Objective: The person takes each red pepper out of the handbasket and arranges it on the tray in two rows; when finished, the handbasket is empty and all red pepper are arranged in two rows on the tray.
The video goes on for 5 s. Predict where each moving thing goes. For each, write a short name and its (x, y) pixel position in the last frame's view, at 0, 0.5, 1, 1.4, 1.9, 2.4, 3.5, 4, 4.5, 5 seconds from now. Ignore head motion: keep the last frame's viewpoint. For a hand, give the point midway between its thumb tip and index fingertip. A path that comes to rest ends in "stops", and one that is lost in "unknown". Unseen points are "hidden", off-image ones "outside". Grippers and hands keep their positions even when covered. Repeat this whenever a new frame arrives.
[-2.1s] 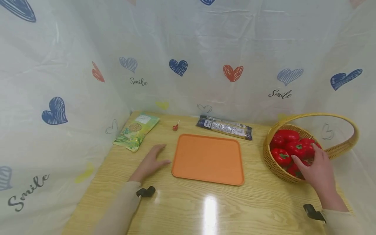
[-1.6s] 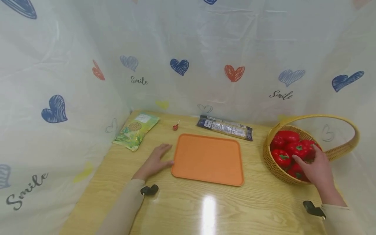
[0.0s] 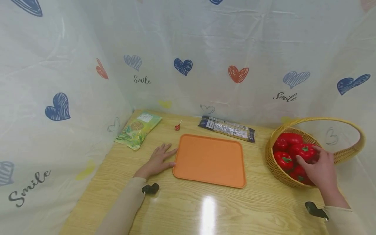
red bell pepper: (303, 153) (303, 150) (299, 148) (290, 147) (270, 148) (250, 149) (217, 146) (205, 140) (197, 136) (191, 135)
right hand: (309, 153) (310, 151) (305, 149) (294, 149) (275, 150) (253, 151) (218, 146) (206, 140) (197, 136) (191, 135)

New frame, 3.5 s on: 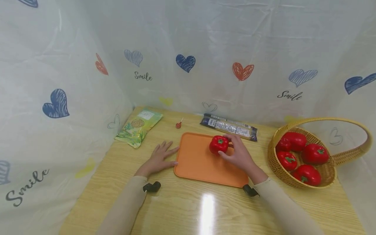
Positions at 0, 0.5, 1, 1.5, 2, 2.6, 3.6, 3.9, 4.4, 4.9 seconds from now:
red bell pepper: (219, 145) (208, 139) (199, 135) (193, 134) (190, 134) stops
right hand: (220, 145) (208, 139) (199, 135) (193, 133) (190, 133) (190, 133) (190, 133) (190, 133) (190, 134) (194, 135)

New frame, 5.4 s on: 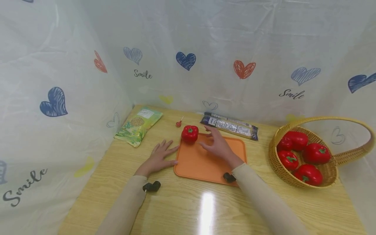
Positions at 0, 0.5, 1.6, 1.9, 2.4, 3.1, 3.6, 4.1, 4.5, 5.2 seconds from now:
right hand: (200, 136) (209, 139) (231, 141) (238, 143) (256, 146) (281, 149) (289, 154) (287, 157) (286, 160) (286, 161)

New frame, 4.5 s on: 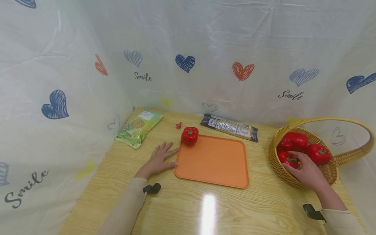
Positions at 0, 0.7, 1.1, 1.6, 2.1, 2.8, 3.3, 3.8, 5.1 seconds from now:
red bell pepper: (288, 159) (288, 159) (289, 160) (290, 159) (291, 158) (292, 155) (290, 152) (282, 152) (253, 154)
right hand: (286, 161) (286, 162) (286, 161) (289, 159) (290, 157) (293, 154) (290, 152) (282, 152) (252, 154)

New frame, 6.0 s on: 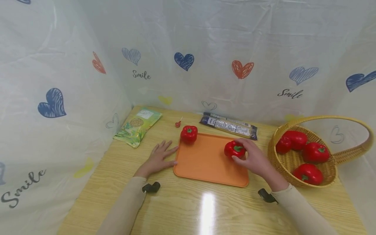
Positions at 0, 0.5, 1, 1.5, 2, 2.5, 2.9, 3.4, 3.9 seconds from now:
red bell pepper: (234, 150) (226, 147) (217, 141) (211, 138) (210, 137) stops
right hand: (233, 150) (224, 146) (215, 141) (209, 137) stops

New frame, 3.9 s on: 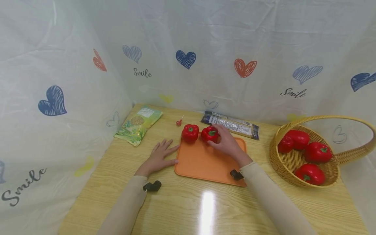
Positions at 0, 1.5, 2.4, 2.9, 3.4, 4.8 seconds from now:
right hand: (209, 134) (226, 141) (247, 148) (263, 153) (282, 156) (306, 168)

